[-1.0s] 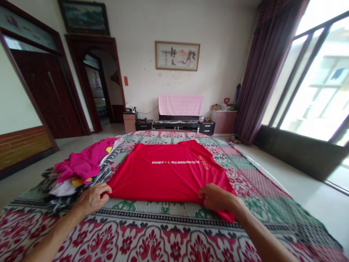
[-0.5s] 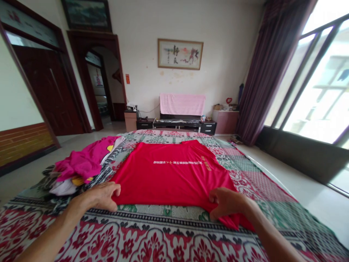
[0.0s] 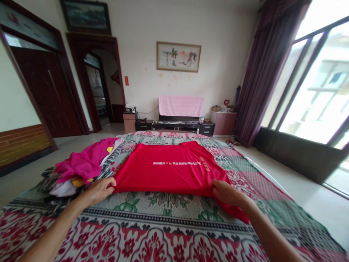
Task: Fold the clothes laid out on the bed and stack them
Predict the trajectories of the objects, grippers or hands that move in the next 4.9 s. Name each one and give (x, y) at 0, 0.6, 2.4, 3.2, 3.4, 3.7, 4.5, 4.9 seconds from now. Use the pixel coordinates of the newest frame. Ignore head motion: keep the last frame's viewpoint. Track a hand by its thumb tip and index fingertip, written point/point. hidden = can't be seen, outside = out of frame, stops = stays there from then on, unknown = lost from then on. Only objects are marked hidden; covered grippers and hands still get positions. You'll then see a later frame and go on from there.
red printed T-shirt: (170, 168) (170, 167) (172, 136) (171, 154) (170, 157) (171, 160) (173, 162) (174, 163)
left hand: (110, 188)/(112, 189) (109, 188)/(116, 186) (130, 144)/(133, 137) (120, 168)/(126, 162) (118, 172)/(124, 166) (117, 176)/(124, 169) (122, 180)/(129, 178) (118, 180)/(124, 178)

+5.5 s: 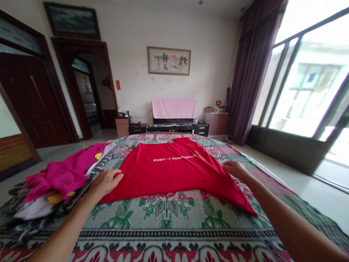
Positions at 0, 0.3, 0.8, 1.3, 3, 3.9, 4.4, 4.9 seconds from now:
red printed T-shirt: (170, 167) (170, 166) (168, 167) hidden (167, 167) (164, 158) stops
left hand: (120, 175)/(120, 174) (123, 178)/(120, 174) (123, 178)/(121, 174) (123, 177)/(121, 174) (110, 197)/(114, 193) (125, 160)/(124, 160) (118, 174)/(123, 170) (119, 170)/(123, 168)
right hand: (223, 166)/(223, 169) (214, 157)/(216, 163) (216, 157)/(217, 159) unknown

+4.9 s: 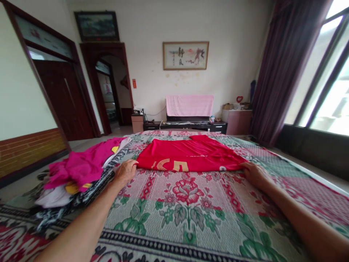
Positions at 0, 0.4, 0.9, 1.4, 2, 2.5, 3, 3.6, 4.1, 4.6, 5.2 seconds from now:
red printed T-shirt: (183, 155) (184, 155) (183, 158) (184, 160) (184, 164) (183, 165) stops
left hand: (135, 165)/(138, 164) (135, 161)/(138, 158) (130, 158)/(131, 162) (130, 159)/(129, 165) (132, 167)/(130, 172) (134, 171)/(134, 173) (151, 173)/(143, 182) (129, 155)/(130, 158) (131, 169)/(134, 167) (131, 164)/(133, 160) (129, 165)/(130, 163)
right hand: (245, 170)/(237, 166) (246, 166)/(241, 164) (247, 169)/(244, 172) (259, 174)/(257, 180) unknown

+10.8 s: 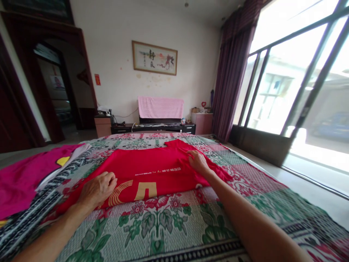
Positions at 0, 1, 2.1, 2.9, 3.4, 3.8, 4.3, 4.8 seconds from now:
right hand: (190, 157)/(187, 154) (186, 156)/(185, 156) (194, 163)/(191, 161) (178, 174)/(173, 166) (203, 165)/(200, 162) (191, 166)/(186, 165) (176, 163)/(178, 163) (183, 161)/(182, 161)

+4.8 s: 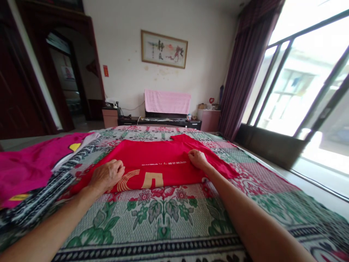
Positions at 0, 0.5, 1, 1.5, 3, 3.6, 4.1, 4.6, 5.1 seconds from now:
right hand: (190, 155)/(188, 156) (187, 156)/(187, 158) (188, 153)/(186, 154) (189, 152)/(185, 151) (187, 158)/(182, 157) (191, 157)/(187, 156) (193, 156)/(191, 155) (194, 157)/(195, 153) (210, 167)/(205, 166)

